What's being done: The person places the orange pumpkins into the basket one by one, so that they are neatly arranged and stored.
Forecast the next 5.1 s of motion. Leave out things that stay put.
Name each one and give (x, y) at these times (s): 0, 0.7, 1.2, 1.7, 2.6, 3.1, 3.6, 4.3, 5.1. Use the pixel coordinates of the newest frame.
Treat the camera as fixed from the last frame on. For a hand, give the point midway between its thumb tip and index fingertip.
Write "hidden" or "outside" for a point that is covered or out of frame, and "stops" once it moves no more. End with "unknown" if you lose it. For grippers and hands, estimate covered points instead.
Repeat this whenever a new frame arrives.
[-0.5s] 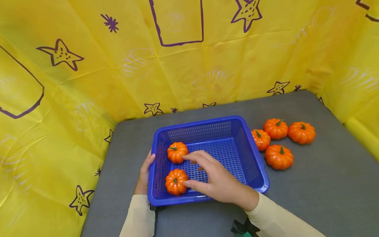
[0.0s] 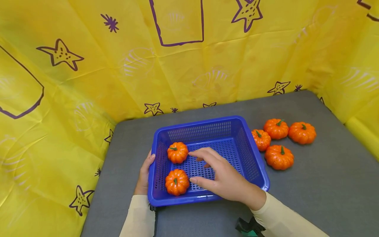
right hand: (187, 169) (201, 158) (215, 145) (232, 133) (249, 129) (259, 131) (272, 133) (277, 141) (274, 151)

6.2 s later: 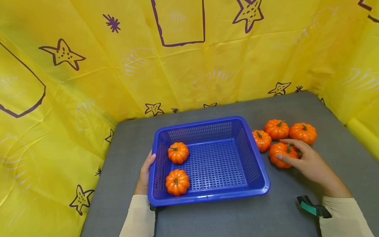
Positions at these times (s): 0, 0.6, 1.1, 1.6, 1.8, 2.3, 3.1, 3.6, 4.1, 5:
small orange pumpkin: (284, 155) (284, 152) (284, 150) (284, 148) (283, 147) (282, 145) (273, 142) (262, 141) (256, 140) (244, 133)
right hand: (280, 149) (283, 146) (283, 143) (284, 141) (284, 141) (282, 140) (271, 137) (260, 137) (254, 136) (241, 129)

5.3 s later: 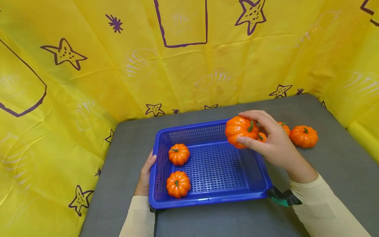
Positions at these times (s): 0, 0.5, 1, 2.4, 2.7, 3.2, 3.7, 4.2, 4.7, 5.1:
small orange pumpkin: (242, 132) (230, 132) (219, 131) (196, 142) (196, 147) (199, 151) stops
right hand: (239, 128) (225, 128) (213, 127) (188, 140) (188, 145) (191, 148) (193, 149) (194, 150) (194, 149) (194, 147)

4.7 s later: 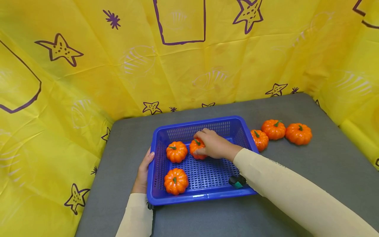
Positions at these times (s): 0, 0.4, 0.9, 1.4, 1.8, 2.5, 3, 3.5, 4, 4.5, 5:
right hand: (192, 147) (192, 144) (191, 141) (192, 138) (192, 135) (194, 126) (206, 113) (215, 107) (228, 111) (234, 113) (254, 112)

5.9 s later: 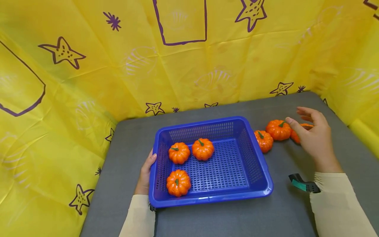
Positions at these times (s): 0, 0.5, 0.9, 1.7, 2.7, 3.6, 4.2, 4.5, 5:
small orange pumpkin: (302, 133) (302, 133) (302, 133) (304, 134) (304, 131) (303, 128) (302, 126) (301, 126) (296, 124)
right hand: (294, 113) (305, 116) (302, 121) (301, 125) (304, 124) (302, 120) (300, 119) (298, 118) (294, 116)

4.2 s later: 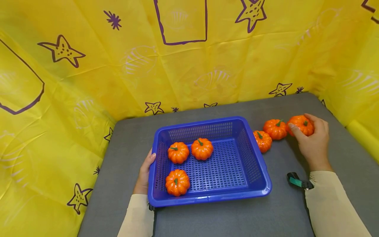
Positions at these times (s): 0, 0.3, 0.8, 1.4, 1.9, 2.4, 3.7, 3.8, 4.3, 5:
small orange pumpkin: (301, 126) (300, 126) (296, 123) (290, 122) (285, 121) (275, 123) (237, 148) (233, 151) (217, 166) (209, 178)
right hand: (299, 120) (297, 118) (293, 117) (286, 115) (281, 115) (270, 119) (228, 150) (224, 153) (207, 168) (197, 181)

